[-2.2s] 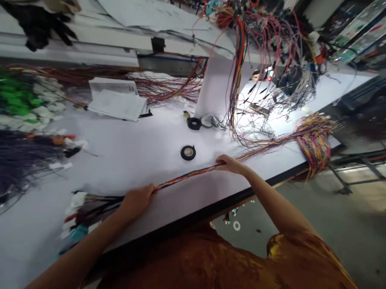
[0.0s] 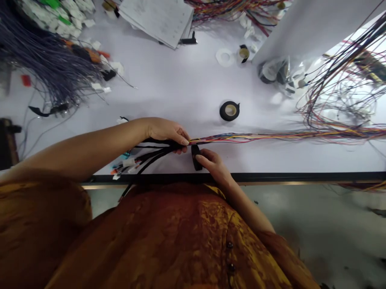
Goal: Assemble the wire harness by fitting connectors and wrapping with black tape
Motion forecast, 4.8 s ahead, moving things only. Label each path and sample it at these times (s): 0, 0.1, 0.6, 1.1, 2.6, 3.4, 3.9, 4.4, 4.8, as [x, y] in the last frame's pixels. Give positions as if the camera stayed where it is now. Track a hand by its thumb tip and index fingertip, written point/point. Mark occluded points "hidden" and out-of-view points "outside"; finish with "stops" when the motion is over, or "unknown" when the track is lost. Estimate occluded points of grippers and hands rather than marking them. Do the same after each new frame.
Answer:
wire harness with black taped branches: [182, 144] [183, 145] [180, 149] [183, 150] [184, 136] [184, 154] [188, 150] [192, 158] [185, 149]
thick black tape roll: [197, 157] [197, 157] [198, 140] [199, 138] [201, 139] [198, 130] [215, 134] [209, 137] [238, 156]
left hand: [188, 145]/[189, 146] [189, 146]/[190, 148] [190, 154]/[191, 156] [193, 151]/[192, 157] [199, 134]/[192, 141] [203, 153]/[196, 161] [201, 158]/[205, 155] [217, 156]/[208, 165] [208, 155]/[211, 151]
right hand: [196, 155]/[196, 160] [195, 155]/[197, 161] [204, 134]/[203, 145] [200, 162]/[204, 134] [199, 156]/[195, 152] [204, 155]/[202, 136] [246, 141]/[225, 140] [210, 162]/[210, 142] [253, 161]/[238, 159]

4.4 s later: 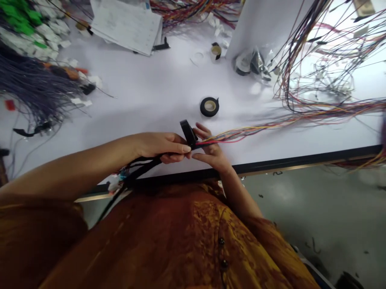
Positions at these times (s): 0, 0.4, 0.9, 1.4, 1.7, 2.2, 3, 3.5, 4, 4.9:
wire harness with black taped branches: [169, 155] [166, 148] [169, 151] [171, 151] [169, 154] [173, 149] [188, 153] [180, 148] stops
thick black tape roll: [188, 133] [218, 148] [201, 127] [228, 149] [209, 130] [228, 158] [224, 137] [228, 132] [229, 150] [232, 152]
left hand: [192, 149]/[188, 159] [189, 151]/[194, 147] [205, 147]/[205, 154] [201, 150]/[204, 149] [205, 151]/[208, 152] [213, 145]/[206, 154] [236, 143]/[230, 155] [229, 142]/[222, 151] [231, 139]/[223, 149] [228, 140]/[219, 146]
right hand: [191, 157]/[189, 138] [229, 150]/[217, 150] [216, 147]/[214, 131] [242, 142]/[231, 141] [237, 145]/[229, 142] [233, 162]/[231, 161] [232, 153]/[230, 146] [260, 135]/[244, 132] [234, 149]/[225, 136] [236, 150]/[227, 137]

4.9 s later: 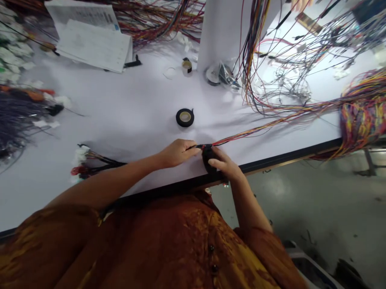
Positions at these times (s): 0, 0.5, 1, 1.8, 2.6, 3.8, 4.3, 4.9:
wire harness with black taped branches: [150, 165] [152, 164] [153, 162] [137, 168] [248, 149] hidden outside outside
thick black tape roll: [210, 160] [210, 167] [214, 147] [223, 125] stops
left hand: [200, 150]/[193, 156] [212, 150]/[206, 154] [202, 150]/[203, 146] [92, 195]/[94, 187] [131, 218]/[140, 211] unknown
right hand: [209, 159]/[202, 146] [209, 154]/[208, 160] [208, 132]/[203, 132] [174, 158]/[171, 150] [264, 135]/[225, 136] unknown

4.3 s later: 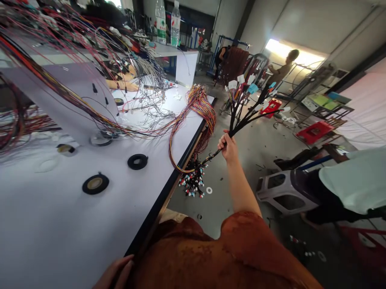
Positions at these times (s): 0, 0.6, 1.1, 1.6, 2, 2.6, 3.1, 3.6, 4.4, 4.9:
wire harness with black taped branches: [229, 136] [194, 143] [60, 274] [60, 276] [54, 282] [55, 286] [55, 283] outside outside outside
black tape roll with tan core: [95, 184] [95, 184] [95, 184] [95, 184] [95, 184] [95, 184] [95, 184] [95, 184] [72, 209] [35, 270]
right hand: [225, 134]/[224, 132] [187, 146]/[179, 148] [65, 281]/[80, 266] [56, 288]/[68, 277] outside/[70, 276] outside/[62, 283] outside/[61, 286] outside/[61, 287] [70, 205]/[69, 201] [4, 288]/[27, 273]

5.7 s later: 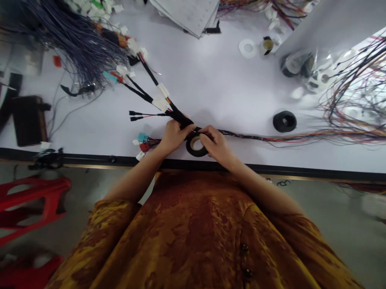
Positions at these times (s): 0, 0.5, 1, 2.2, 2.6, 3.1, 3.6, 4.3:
wire harness with black taped branches: [194, 128] [202, 126] hidden [198, 135] [202, 131] [206, 132] [207, 133] [200, 127]
black tape roll with tan core: [197, 144] [193, 133] [185, 136] [208, 123] [214, 127] [213, 129] [222, 120] [236, 106]
right hand: [199, 135]/[198, 135] [181, 155]/[195, 127] [193, 127]/[190, 126] [210, 119]/[198, 112] [211, 132]/[203, 123] [212, 134]/[210, 132] [210, 132]/[208, 136] [205, 116]/[204, 124]

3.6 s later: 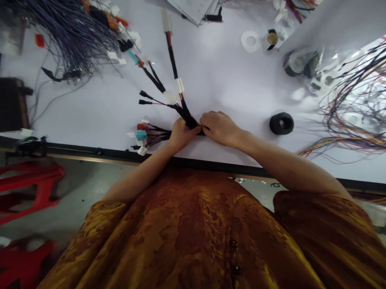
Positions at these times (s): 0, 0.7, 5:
wire harness with black taped branches: [200, 130] [193, 123] hidden
black tape roll with tan core: [217, 118] [233, 104] [233, 104]
left hand: [200, 127]/[198, 127] [189, 108]/[191, 114] [204, 115]/[204, 121]
right hand: [203, 130]/[201, 133] [198, 112]/[198, 121] unknown

